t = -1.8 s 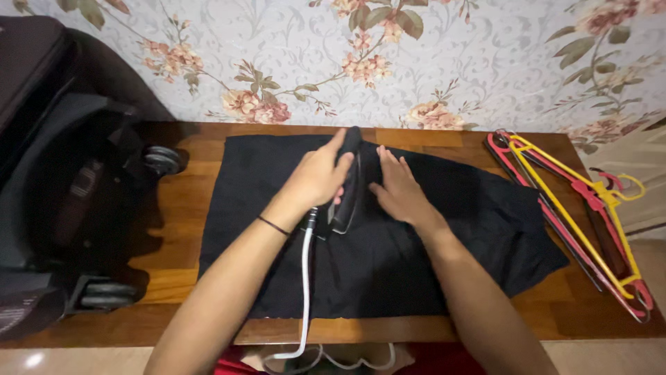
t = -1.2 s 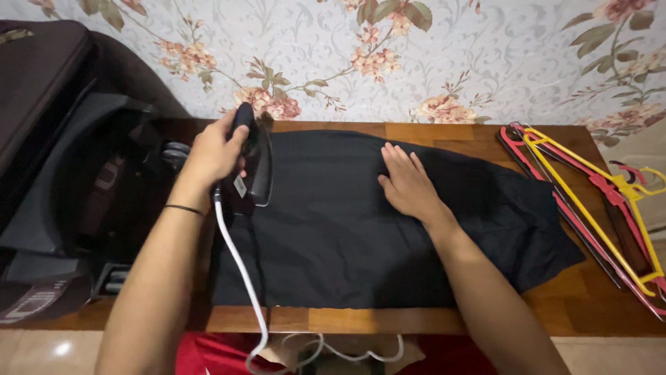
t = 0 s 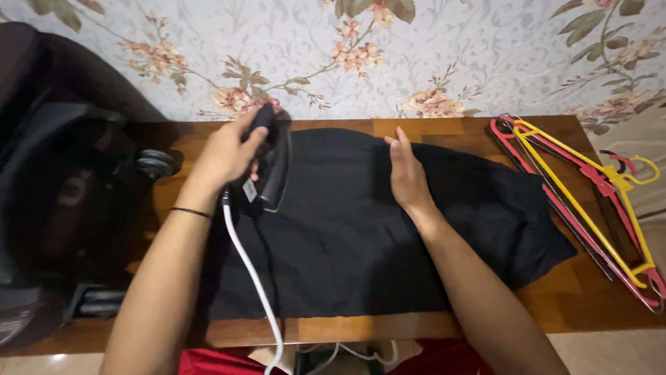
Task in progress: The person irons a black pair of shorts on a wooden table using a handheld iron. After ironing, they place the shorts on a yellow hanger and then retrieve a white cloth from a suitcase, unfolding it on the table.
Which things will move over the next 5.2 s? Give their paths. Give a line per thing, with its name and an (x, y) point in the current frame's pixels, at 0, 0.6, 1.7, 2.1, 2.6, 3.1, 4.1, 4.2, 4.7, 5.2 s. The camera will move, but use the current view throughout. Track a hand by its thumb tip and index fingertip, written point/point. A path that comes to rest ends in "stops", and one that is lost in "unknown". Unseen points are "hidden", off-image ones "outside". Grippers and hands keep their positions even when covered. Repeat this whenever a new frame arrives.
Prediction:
black iron with white cord: (264, 161) (340, 171) (239, 163) (359, 184) (308, 165) (288, 173) (262, 156) (250, 160) (375, 207) (376, 203)
left hand: (265, 134)/(260, 107) (349, 140)/(349, 112) (241, 128)/(237, 101) (375, 154)/(373, 125) (310, 136)/(306, 112) (300, 144)/(298, 114) (263, 125)/(261, 101) (249, 124)/(249, 97) (378, 179)/(372, 141) (371, 174)/(351, 136)
right hand: (397, 143)/(400, 129) (421, 142)/(418, 126) (410, 140)/(405, 126) (436, 144)/(417, 130) (416, 143)/(409, 128) (416, 145)/(409, 130) (413, 140)/(407, 125) (409, 139)/(404, 124) (425, 138)/(415, 123) (416, 135)/(404, 134)

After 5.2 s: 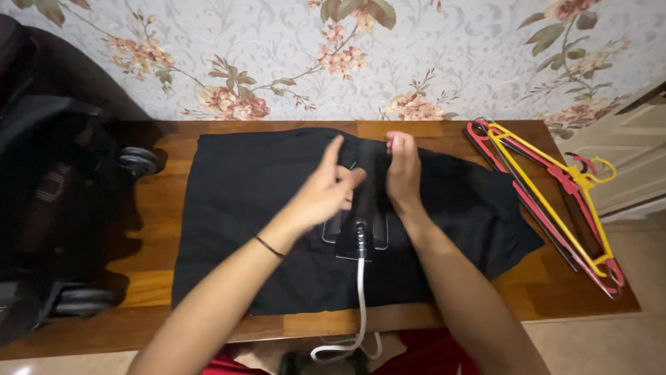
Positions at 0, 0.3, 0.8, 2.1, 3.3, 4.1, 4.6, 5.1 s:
black iron with white cord: (360, 203) (349, 199) (289, 167) (323, 169) (305, 167) (433, 178) (373, 210) (368, 198)
black shorts: (343, 222) (343, 222) (343, 222) (343, 222) (343, 222) (343, 222) (315, 231) (289, 227)
left hand: (355, 174)/(335, 137) (268, 156)/(246, 121) (267, 166)/(251, 135) (272, 168)/(259, 139) (277, 171)/(256, 138) (274, 173)/(256, 140) (245, 177)/(235, 144) (242, 167)/(220, 140)
right hand: (399, 137)/(387, 135) (351, 164)/(378, 165) (292, 150)/(297, 118) (323, 151)/(331, 114) (305, 145)/(305, 105) (436, 159)/(450, 124) (375, 196)/(380, 151) (374, 183)/(378, 141)

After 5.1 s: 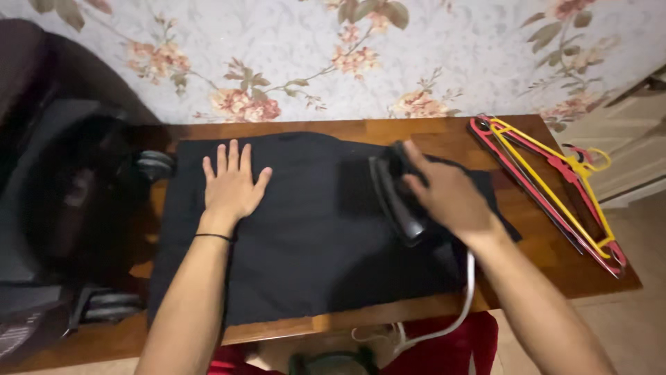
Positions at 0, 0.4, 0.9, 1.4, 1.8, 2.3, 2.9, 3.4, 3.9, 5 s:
black iron with white cord: (403, 195) (447, 185) (458, 210) (472, 205) (513, 217) (433, 197) (497, 200) (333, 249) (416, 232) (354, 160)
right hand: (407, 179)/(409, 140) (452, 166)/(459, 133) (467, 192)/(474, 154) (490, 192)/(503, 153) (518, 198)/(533, 163) (438, 186)/(442, 144) (503, 178)/(520, 143) (336, 248)/(328, 202) (428, 218)/(430, 179) (362, 141)/(378, 106)

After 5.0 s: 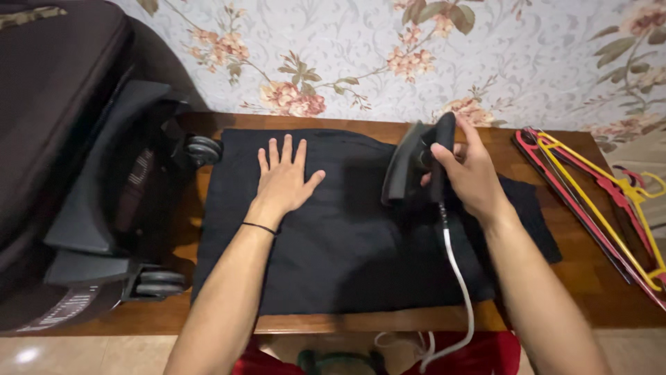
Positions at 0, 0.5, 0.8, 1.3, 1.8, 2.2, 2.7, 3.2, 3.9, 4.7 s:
black iron with white cord: (421, 167) (424, 177) (424, 177) (436, 179) (365, 171) (304, 163) (325, 167) (342, 169) (325, 154) (411, 180)
black shorts: (364, 224) (364, 224) (364, 224) (364, 224) (364, 224) (364, 224) (376, 226) (397, 228) stops
left hand: (322, 173)/(300, 139) (322, 174)/(301, 139) (329, 171)/(311, 135) (454, 177)/(435, 135) (373, 160)/(361, 121) (308, 145)/(296, 111) (324, 159)/(315, 117) (344, 161)/(338, 118) (327, 138)/(324, 106) (424, 164)/(427, 127)
right hand: (434, 148)/(451, 114) (467, 142)/(464, 136) (453, 165)/(447, 161) (458, 170)/(448, 164) (445, 171)/(448, 164) (440, 171)/(445, 165) (433, 175)/(449, 165) (386, 185)/(402, 147) (422, 156)/(435, 129) (471, 147)/(459, 130)

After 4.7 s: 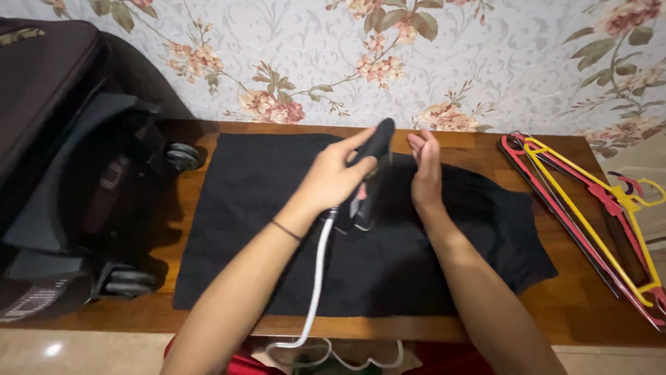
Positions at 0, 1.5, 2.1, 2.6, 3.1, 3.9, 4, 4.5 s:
black iron with white cord: (366, 179) (252, 159) (297, 168) (342, 175) (255, 170) (378, 178) (371, 178) (249, 163)
left hand: (373, 163)/(377, 126) (243, 141)/(237, 113) (294, 154)/(287, 119) (344, 159)/(343, 130) (248, 148)/(237, 123) (388, 160)/(386, 128) (380, 159)/(379, 129) (247, 139)/(240, 113)
right hand: (432, 145)/(423, 129) (373, 181)/(382, 152) (374, 182)/(385, 150) (376, 190)/(398, 150) (380, 188)/(394, 147) (426, 148)/(428, 132) (425, 150)/(426, 135) (415, 153)/(415, 139)

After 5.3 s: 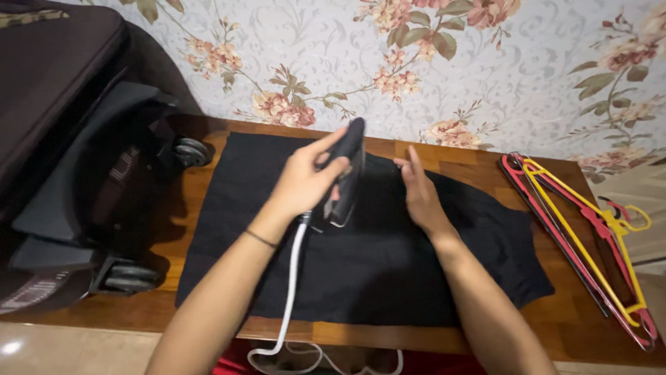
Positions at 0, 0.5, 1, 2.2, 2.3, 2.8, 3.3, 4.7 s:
black iron with white cord: (342, 177) (323, 178) (273, 175) (249, 159) (243, 158) (280, 176) (372, 223) (374, 223)
left hand: (346, 163)/(348, 128) (326, 161)/(328, 131) (284, 150)/(272, 130) (253, 129)/(239, 120) (244, 131)/(230, 122) (282, 161)/(284, 119) (384, 209)/(380, 163) (318, 190)/(312, 160)
right hand: (406, 167)/(411, 146) (398, 169)/(408, 145) (397, 170)/(405, 147) (400, 169)/(407, 147) (402, 167)/(408, 146) (426, 160)/(416, 147) (429, 154)/(404, 160) (395, 179)/(399, 142)

